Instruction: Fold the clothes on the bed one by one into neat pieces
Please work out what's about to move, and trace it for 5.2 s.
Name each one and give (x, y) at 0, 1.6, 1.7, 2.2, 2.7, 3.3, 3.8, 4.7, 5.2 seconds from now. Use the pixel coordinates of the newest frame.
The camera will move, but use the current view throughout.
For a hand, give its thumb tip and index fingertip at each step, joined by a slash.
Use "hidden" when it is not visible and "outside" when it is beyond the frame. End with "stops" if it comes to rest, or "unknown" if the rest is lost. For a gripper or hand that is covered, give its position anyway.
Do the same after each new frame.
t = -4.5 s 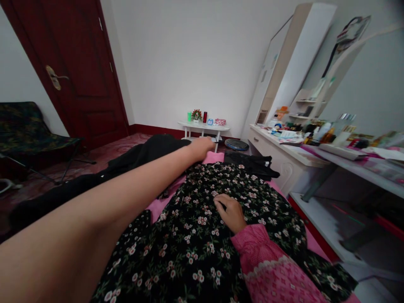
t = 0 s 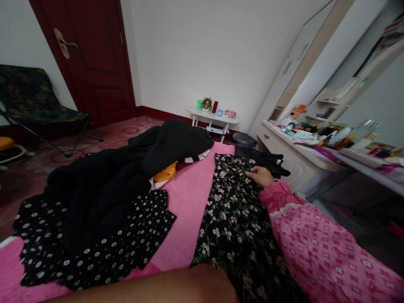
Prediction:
black floral dress: (239, 226) (228, 204) (228, 204) (226, 204) (237, 224) (256, 235) (257, 233) (260, 222) (250, 222)
left hand: outside (221, 195)/(222, 186) (220, 195)/(221, 186) (221, 195)/(221, 185) (220, 196)/(221, 186) (221, 197)/(222, 188) (225, 208)/(223, 190) outside (236, 195)/(232, 182)
right hand: (248, 172)/(251, 174) (225, 158)/(225, 159) (223, 158)/(224, 158) (216, 152)/(216, 152) (229, 185)/(224, 180) outside outside (240, 251)/(234, 249) (279, 205)/(276, 193)

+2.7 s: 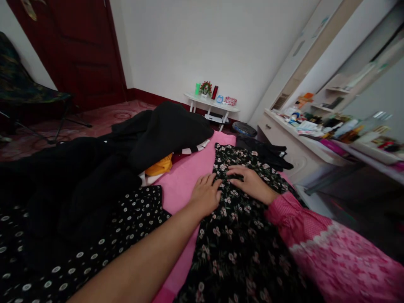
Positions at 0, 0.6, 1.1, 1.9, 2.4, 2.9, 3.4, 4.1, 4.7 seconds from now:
black floral dress: (240, 223) (263, 239) (264, 238) (271, 228) (251, 218) (251, 218) (252, 218) (247, 218) (254, 222)
left hand: (221, 191)/(222, 180) (222, 194)/(224, 182) (227, 206)/(224, 185) outside (239, 191)/(235, 176) (239, 190)/(235, 177) (239, 191)/(238, 180) (230, 176)/(233, 177) (225, 179)/(230, 176)
right hand: (232, 179)/(226, 175) outside outside (245, 257)/(238, 254) (284, 201)/(281, 188) unknown

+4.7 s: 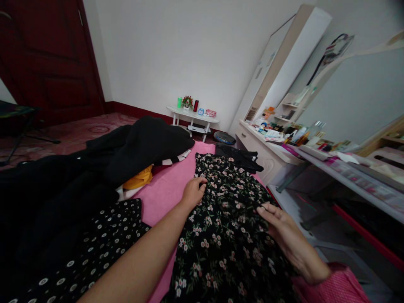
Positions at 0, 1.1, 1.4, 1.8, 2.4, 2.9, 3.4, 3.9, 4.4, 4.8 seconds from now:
black floral dress: (229, 221) (229, 220) (228, 219) (231, 220) (224, 222) (224, 217) (215, 208) (211, 212) (226, 232) (233, 232)
left hand: (203, 185)/(207, 182) (204, 191)/(213, 187) (209, 194)/(215, 186) (207, 189)/(210, 190) (206, 186)/(206, 191) (204, 190)/(208, 190) (206, 196)/(211, 196) (204, 191)/(209, 192) (200, 187)/(204, 184) (198, 218)/(210, 224)
right hand: (257, 213)/(256, 215) (248, 240)/(243, 244) (244, 238)/(239, 235) (234, 264)/(214, 262) (233, 211)/(218, 204) (240, 198)/(233, 200) (205, 164)/(207, 166) (204, 160)/(203, 162) (223, 213)/(211, 214) (235, 274)/(227, 269)

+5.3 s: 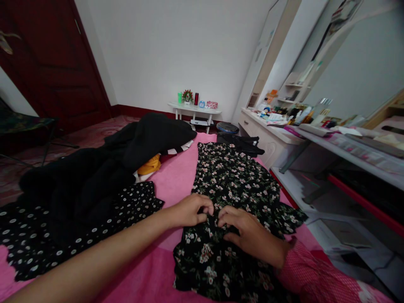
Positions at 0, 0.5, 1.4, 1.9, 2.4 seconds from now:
left hand: (203, 217)/(212, 218) (198, 218)/(203, 218) (193, 216)/(204, 215) (205, 240)/(212, 242) (216, 195)/(218, 183)
right hand: (227, 236)/(219, 228) (218, 231)/(206, 233) (225, 236)/(212, 228) (232, 245)/(219, 243) (264, 209)/(261, 210)

